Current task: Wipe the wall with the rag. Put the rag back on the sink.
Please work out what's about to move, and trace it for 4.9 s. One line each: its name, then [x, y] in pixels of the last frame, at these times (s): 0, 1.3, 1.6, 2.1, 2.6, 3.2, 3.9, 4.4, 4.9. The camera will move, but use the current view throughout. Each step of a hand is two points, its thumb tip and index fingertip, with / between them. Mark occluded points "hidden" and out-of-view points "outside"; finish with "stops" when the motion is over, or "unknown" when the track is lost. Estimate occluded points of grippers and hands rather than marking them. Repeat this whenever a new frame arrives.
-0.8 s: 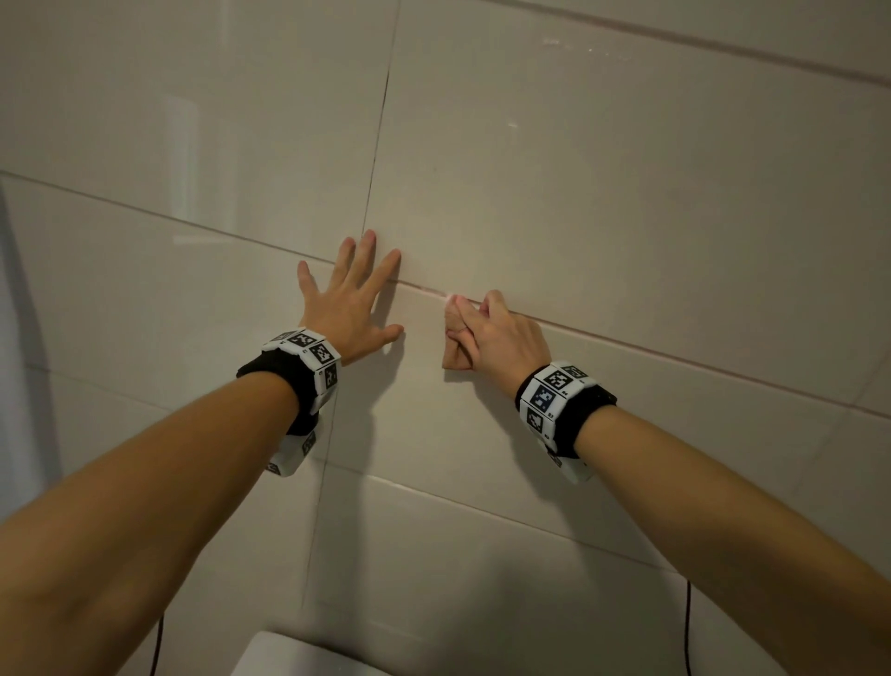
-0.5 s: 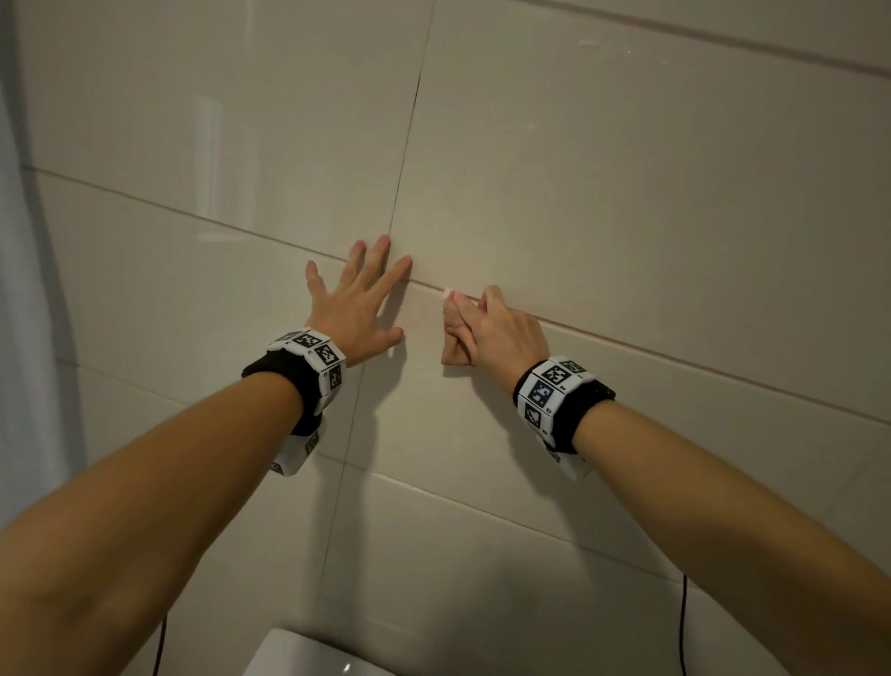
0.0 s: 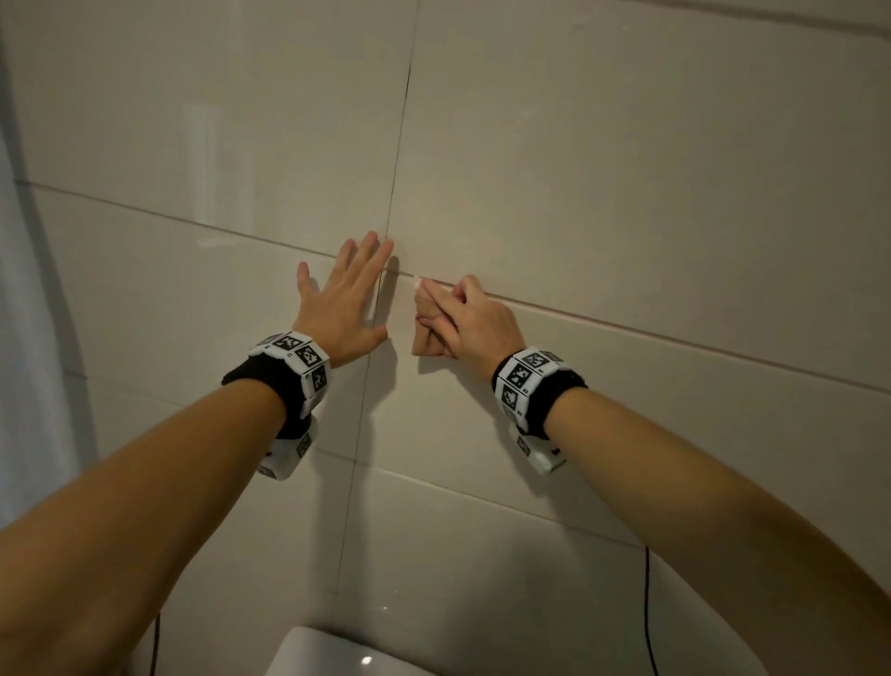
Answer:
small pinkish-brown rag: [429, 325] [694, 444] [745, 510] outside outside outside outside outside outside
left hand: [388, 327]/[385, 241] [591, 432]/[594, 346] [643, 484]/[626, 407] [856, 669]/[788, 569] outside outside outside outside outside
right hand: [420, 319]/[423, 295] [699, 435]/[707, 400] [752, 494]/[764, 464] outside outside outside outside outside outside

